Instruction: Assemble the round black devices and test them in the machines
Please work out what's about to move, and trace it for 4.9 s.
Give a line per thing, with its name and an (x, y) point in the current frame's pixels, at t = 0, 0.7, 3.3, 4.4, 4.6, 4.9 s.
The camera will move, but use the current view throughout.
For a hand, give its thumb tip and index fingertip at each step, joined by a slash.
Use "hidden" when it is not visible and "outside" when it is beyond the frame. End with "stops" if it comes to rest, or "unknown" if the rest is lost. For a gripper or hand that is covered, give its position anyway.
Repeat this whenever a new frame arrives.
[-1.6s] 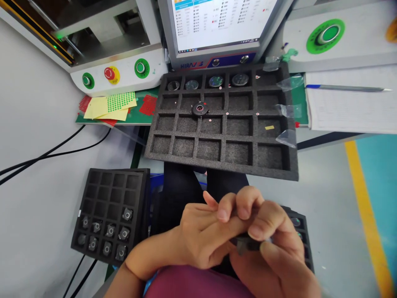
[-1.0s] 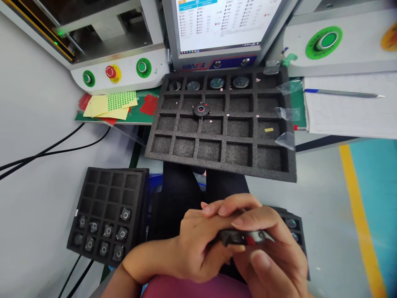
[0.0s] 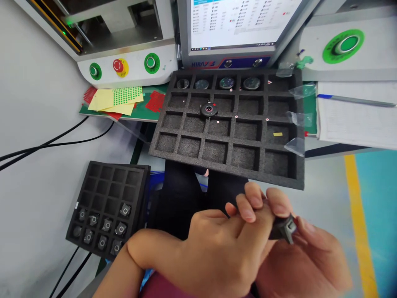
round black smartwatch: (282, 228) (313, 243) (330, 130) (238, 75) stops
round black smartwatch: (209, 109) (209, 109) (207, 110) (202, 74) stops
left hand: (279, 237)/(273, 210) (275, 224)/(284, 215) (198, 115)/(208, 106) outside unknown
right hand: (305, 223)/(286, 221) (318, 229)/(312, 236) (309, 132)/outside outside unknown

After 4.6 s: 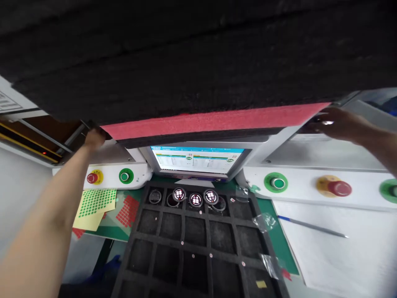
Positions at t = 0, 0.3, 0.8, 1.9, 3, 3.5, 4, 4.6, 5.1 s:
round black smartwatch: (211, 196) (211, 196) (211, 196) (216, 207) (330, 126) (317, 126) (305, 126) stops
round black smartwatch: (179, 195) (179, 195) (179, 195) (103, 154) hidden hidden hidden (91, 147) (91, 147)
round black smartwatch: hidden hidden (143, 204) (175, 234) (175, 234) (175, 234) (175, 234) (177, 238) outside

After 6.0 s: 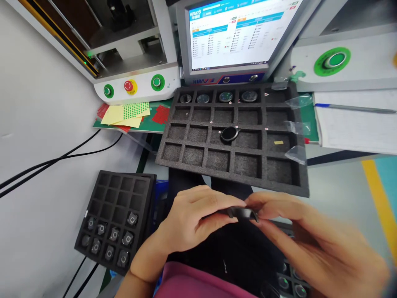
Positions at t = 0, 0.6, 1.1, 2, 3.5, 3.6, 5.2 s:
round black smartwatch: (241, 213) (235, 209) (235, 205) (233, 199) (233, 185) (234, 187) (182, 109)
clear protective film piece: hidden hidden hidden hidden (269, 204) (251, 202) hidden
left hand: (241, 220)/(251, 208) (233, 217)/(241, 205) (235, 215)/(242, 202) (228, 204)/(239, 192) (244, 183)/(240, 178) (246, 187)/(242, 180) (180, 114)/(183, 113)
right hand: (261, 214)/(261, 223) (252, 218)/(247, 221) (252, 210)/(252, 216) (252, 205)/(244, 208) (282, 200)/(318, 186) (267, 200)/(304, 187) unknown

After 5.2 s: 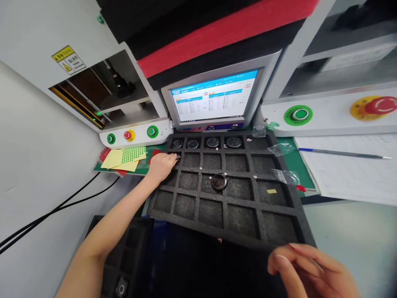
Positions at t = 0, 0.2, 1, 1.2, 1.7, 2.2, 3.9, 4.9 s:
round black smartwatch: (218, 182) (218, 182) (214, 182) (222, 213) outside outside (191, 215) (228, 260)
left hand: (175, 160)/(178, 159) (173, 163)/(176, 162) (213, 180)/(216, 176) (219, 208)/(221, 192) outside outside (196, 228)/(190, 221) (230, 291)/(225, 276)

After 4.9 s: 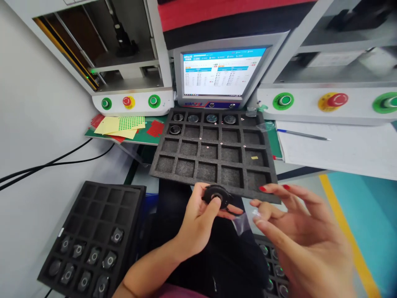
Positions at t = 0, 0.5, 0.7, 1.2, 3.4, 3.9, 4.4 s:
round black smartwatch: (217, 196) (214, 202) (223, 203) (225, 203) (192, 137) stops
film-wrapped black smartwatch: (117, 235) (117, 235) (117, 235) (117, 235) (117, 235) (115, 243) (144, 218)
clear protective film piece: (246, 218) (235, 227) (230, 219) (227, 206) hidden hidden hidden
left hand: (228, 193)/(220, 196) (217, 197)/(220, 207) (205, 195)/(224, 213) (222, 200)/(229, 210) (111, 241)/(108, 239) (124, 242)/(121, 237) (157, 217)/(155, 215)
right hand: (257, 213)/(284, 187) (249, 221)/(284, 196) (241, 217)/(275, 191) (236, 209)/(276, 190) unknown

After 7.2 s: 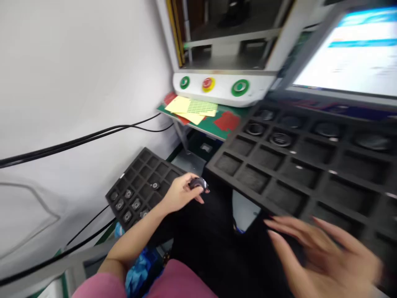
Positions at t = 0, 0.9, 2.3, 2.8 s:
film-wrapped black smartwatch: (198, 184) (267, 217) outside outside
left hand: (205, 187)/(200, 183) (272, 228)/(274, 216) outside outside

